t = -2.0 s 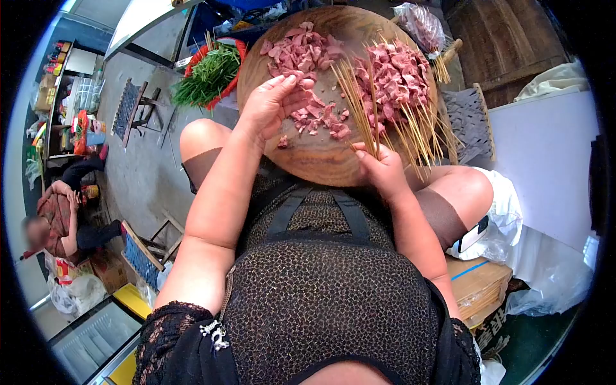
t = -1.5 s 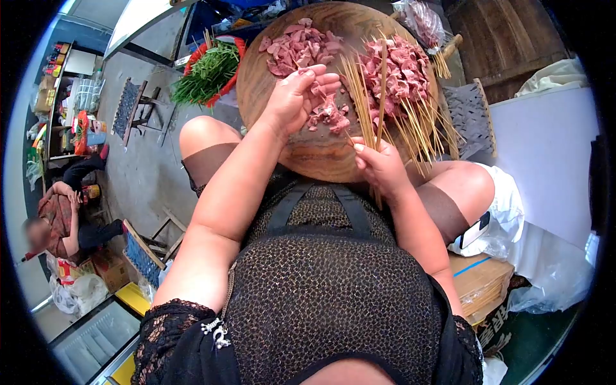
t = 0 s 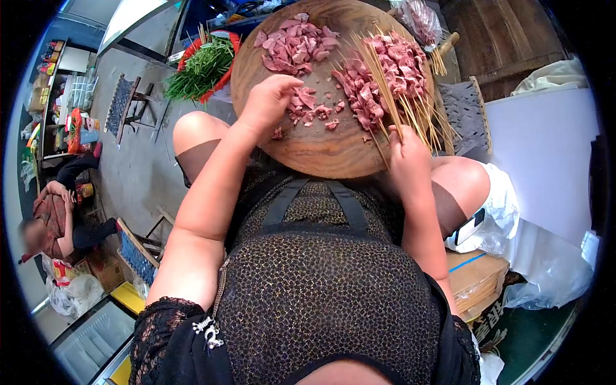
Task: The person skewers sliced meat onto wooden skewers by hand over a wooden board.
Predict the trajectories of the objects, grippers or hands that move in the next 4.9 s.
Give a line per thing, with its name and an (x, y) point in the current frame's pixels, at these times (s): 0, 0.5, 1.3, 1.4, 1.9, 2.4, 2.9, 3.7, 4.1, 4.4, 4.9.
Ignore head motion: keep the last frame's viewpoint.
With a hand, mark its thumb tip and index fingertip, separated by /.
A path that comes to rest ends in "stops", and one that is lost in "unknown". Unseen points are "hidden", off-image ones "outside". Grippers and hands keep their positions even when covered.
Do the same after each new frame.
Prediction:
bundle of wooden skewers: (390, 101) (352, 103) (359, 111) (358, 112) (357, 111) (363, 111) (366, 111) (362, 111) stops
wooden skewer with meat: (360, 111) (374, 112) (374, 112) (374, 112) (374, 112) hidden hidden hidden hidden hidden hidden
small piece of raw meat: hidden (304, 76) (293, 64) (292, 64) (294, 69) (312, 86) (338, 111) (334, 115) (328, 118) stops
left hand: (292, 91)/(299, 82) (302, 80)/(302, 77) (286, 62)/(298, 60) (285, 62)/(295, 62) (287, 69)/(295, 69) (309, 84)/(316, 86) (329, 122)/(335, 110) (272, 77)/(274, 77) (287, 70)/(293, 66) (287, 71)/(295, 72) (290, 79)/(302, 83)
right hand: (397, 134)/(396, 133) (355, 133)/(349, 138) (349, 139)/(345, 131) (348, 141)/(346, 134) (348, 141)/(348, 134) (355, 143)/(353, 135) (353, 136)/(352, 128) (350, 139)/(349, 132) (346, 142)/(344, 135) (345, 142)/(345, 135) (351, 143)/(349, 137)

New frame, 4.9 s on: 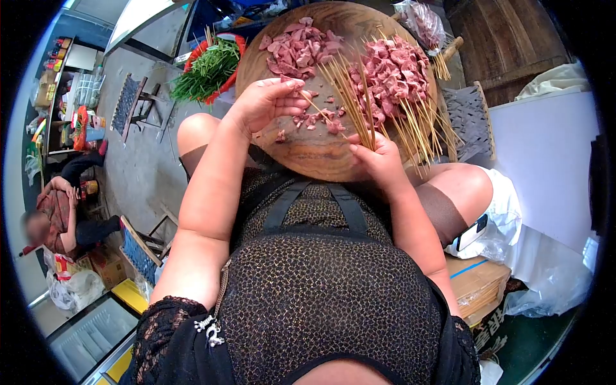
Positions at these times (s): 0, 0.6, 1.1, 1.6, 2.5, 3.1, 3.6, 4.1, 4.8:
bundle of wooden skewers: (361, 117) (361, 118) (361, 118) (358, 116) (373, 112) (351, 120) (353, 120) (354, 123) (358, 116)
wooden skewer with meat: (323, 115) (322, 115) (324, 115) (318, 108) (339, 94) (312, 111) (313, 112) (312, 118) (314, 108)
slice of raw meat: (295, 85) (298, 88) (313, 96) (314, 103) (339, 96) (317, 117) (318, 118) (315, 121) (320, 114)
slice of raw meat: hidden hidden hidden hidden (305, 97) (277, 71) (275, 66) (278, 69) (280, 71)
left hand: (293, 82)/(305, 86) (290, 78)/(303, 80) (302, 86)/(314, 87) (302, 80)/(311, 74) (306, 107)/(299, 101) (269, 69)/(283, 67) (269, 65)/(277, 63) (277, 71)/(283, 71) (273, 63)/(283, 62)
right hand: (353, 147)/(351, 141) (351, 146)/(349, 140) (350, 148)/(348, 141) (347, 144)/(342, 140) (359, 135)/(355, 128) (346, 149)/(341, 145) (347, 149)/(343, 144) (350, 153)/(345, 149) (349, 147)/(344, 143)

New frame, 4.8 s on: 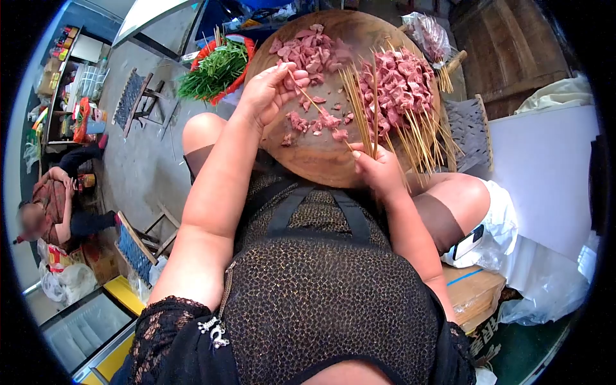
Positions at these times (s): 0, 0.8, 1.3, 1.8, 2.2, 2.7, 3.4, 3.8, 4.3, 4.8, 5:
bundle of wooden skewers: (365, 124) (367, 123) (385, 123) (363, 126) (362, 128) (362, 126) (366, 125) (366, 123) (373, 120) (404, 122) (426, 140)
wooden skewer with meat: (322, 114) (330, 112) (355, 100) (321, 113) (320, 112) (321, 113) (328, 113) (332, 111) (346, 108) (367, 118) (369, 126)
slice of raw meat: (292, 75) (322, 93) (351, 86) (313, 101) (314, 104) (314, 105) hidden hidden hidden hidden hidden
slice of raw meat: hidden hidden (297, 68) (289, 71) (290, 70) (298, 79) (317, 93) (323, 101) hidden hidden hidden
left hand: (285, 67)/(295, 67) (319, 89)/(327, 88) (298, 76)/(301, 69) (293, 77)/(298, 73) (282, 65)/(289, 66) (292, 75)/(300, 76) (309, 75)/(321, 71) (318, 78)/(328, 75) (316, 74)/(349, 85) (298, 116)/(299, 104) (291, 134)/(289, 125)
right hand: (355, 154)/(350, 149) (355, 152)/(351, 147) (370, 144)/(367, 136) (354, 153)/(349, 148) (354, 157)/(350, 152) (355, 156)/(351, 150) (354, 152)/(349, 147) (352, 149)/(347, 144) (357, 148)/(354, 141) (396, 153)/(392, 145) (412, 171)/(411, 162)

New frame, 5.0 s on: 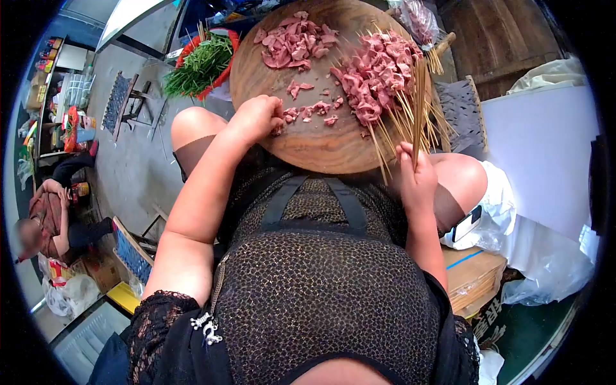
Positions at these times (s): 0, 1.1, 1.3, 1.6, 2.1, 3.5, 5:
bundle of wooden skewers: (419, 120) (408, 82) (402, 75) (403, 66) (329, 93) (352, 99) (374, 126)
wooden skewer with meat: hidden hidden hidden hidden (302, 86) (316, 80) (336, 109)
small piece of raw meat: (279, 123) (271, 20) (282, 18) (266, 28) (281, 38) (320, 83) hidden
left hand: (280, 123)/(277, 113) (266, 20)/(275, 20) (272, 24)/(282, 20) (264, 31)/(274, 29) (270, 37)/(280, 35) (315, 77)/(325, 78) (302, 84)/(306, 78)
right hand: (407, 153)/(405, 144) (405, 127)/(409, 119) (421, 108)/(422, 102) (398, 104)/(389, 112) (323, 129)/(322, 124) (333, 123)/(334, 120) (356, 159)/(356, 155)

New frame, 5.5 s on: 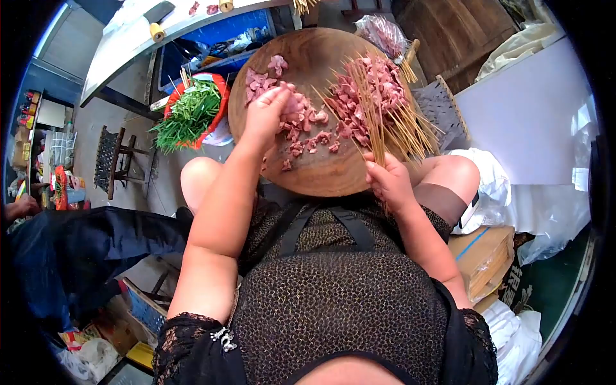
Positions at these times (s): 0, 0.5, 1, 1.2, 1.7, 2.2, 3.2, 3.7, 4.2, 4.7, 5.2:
bundle of wooden skewers: (374, 130) (359, 130) (354, 131) (355, 127) (355, 128) (358, 117) (355, 131) (354, 133) (361, 128) (367, 127) (356, 118)
wooden skewer with meat: (340, 122) (324, 123) (323, 124) (322, 122) (321, 119) (322, 104) (321, 122) (320, 127) (327, 122) (335, 121) (321, 114)
slice of raw meat: (288, 88) (287, 81) (290, 87) (295, 92) (295, 93) (318, 102) (320, 124) (321, 129) hidden hidden hidden
slice of raw meat: hidden hidden hidden hidden hidden hidden (286, 86) (291, 88) (300, 96) (303, 96) (312, 106)
left hand: (287, 92)/(294, 90) (280, 79)/(292, 80) (286, 86)/(295, 85) (291, 89)/(300, 88) (283, 85)/(295, 83) (310, 97)/(319, 93) (281, 82)/(286, 80) (286, 84)/(285, 77) (294, 91)/(301, 84) (291, 85)/(305, 85) (296, 88)/(309, 88)
right hand: (371, 163)/(366, 158) (355, 159)/(351, 153) (350, 158)/(347, 153) (351, 156)/(348, 152) (349, 156)/(345, 150) (348, 139)/(343, 133) (350, 159)/(347, 155) (349, 162)/(345, 159) (356, 157)/(352, 152) (364, 155)/(359, 150) (351, 147)/(346, 143)

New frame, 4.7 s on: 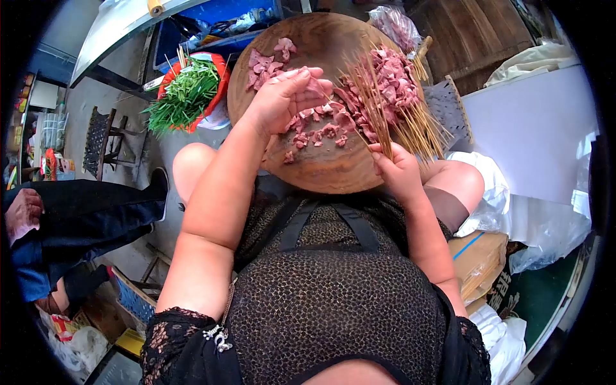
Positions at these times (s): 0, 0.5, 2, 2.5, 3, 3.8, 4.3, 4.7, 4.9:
bundle of wooden skewers: (380, 125) (371, 115) (392, 131) (373, 135) (369, 136) (369, 132) (375, 129) (372, 133) (380, 133)
wooden skewer with meat: (346, 116) (334, 107) (356, 105) (337, 124) (333, 125) (335, 118) (338, 109) (333, 115) (343, 109)
slice of raw meat: (316, 85) (325, 97) hidden hidden hidden hidden hidden hidden hidden
slice of raw meat: hidden hidden hidden (298, 71) (300, 72) (309, 75) (321, 80) (321, 87) (321, 81)
left hand: (304, 72)/(318, 73) (309, 76)/(322, 77) (309, 86)/(316, 82) (292, 68)/(301, 68) (290, 68)/(303, 67) (301, 71)/(313, 70) (300, 66)/(322, 73) (308, 72)/(324, 75) (296, 65)/(321, 73)
right hand: (375, 155)/(370, 149) (363, 146)/(358, 140) (380, 158)/(374, 151) (365, 165)/(359, 159) (361, 167)/(356, 160) (360, 158)/(355, 152) (364, 155)/(359, 148) (362, 159)/(356, 152) (366, 158)/(364, 148)

